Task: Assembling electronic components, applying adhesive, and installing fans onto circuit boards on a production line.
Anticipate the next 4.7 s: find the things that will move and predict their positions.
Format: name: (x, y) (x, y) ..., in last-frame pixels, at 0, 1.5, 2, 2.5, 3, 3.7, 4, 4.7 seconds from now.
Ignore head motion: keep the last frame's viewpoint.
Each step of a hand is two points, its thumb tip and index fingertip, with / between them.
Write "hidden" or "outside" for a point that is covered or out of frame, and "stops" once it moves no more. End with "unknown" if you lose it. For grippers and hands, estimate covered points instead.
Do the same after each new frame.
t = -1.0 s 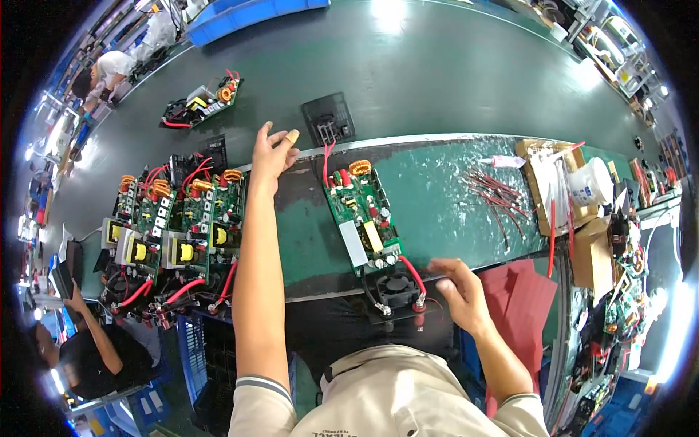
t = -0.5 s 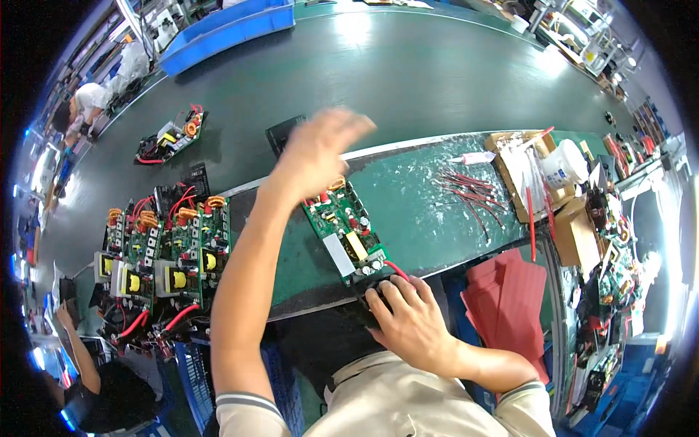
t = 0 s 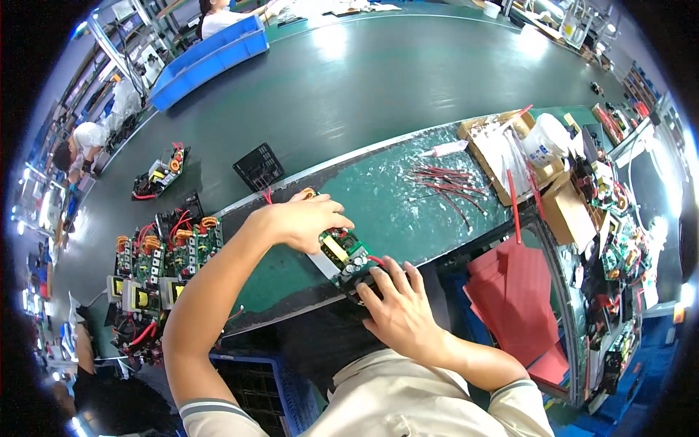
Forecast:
green circuit board with attached black fan panel: (337, 252) (331, 248) (314, 232) (316, 239) (318, 242) (316, 240) (314, 240) (313, 234)
left hand: (308, 245)/(348, 226) (266, 363)/(258, 348) (258, 187)/(265, 152) (272, 189)/(267, 168) (288, 217)/(292, 212) (290, 209)/(279, 202) (286, 203)/(276, 202) (292, 205)/(285, 195)
right hand: (371, 318)/(360, 284) (362, 177)/(332, 162) (320, 160)/(309, 154) (320, 164)/(310, 157) (322, 169)/(316, 158) (313, 195)/(321, 182) (324, 188)/(335, 151) (313, 201)/(309, 191)

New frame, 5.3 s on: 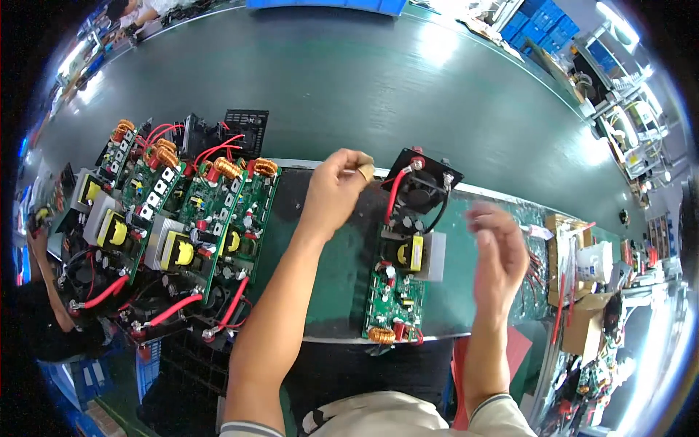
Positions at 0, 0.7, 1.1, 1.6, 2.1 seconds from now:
left hand: (370, 169)/(369, 163) (296, 60)/(299, 60) (361, 134)/(364, 135) (288, 84)/(292, 84) (373, 176)/(376, 162)
right hand: (470, 236)/(474, 218) (292, 374)/(268, 369) (344, 382)/(329, 343) (303, 328)/(282, 306) (357, 400)/(341, 379)

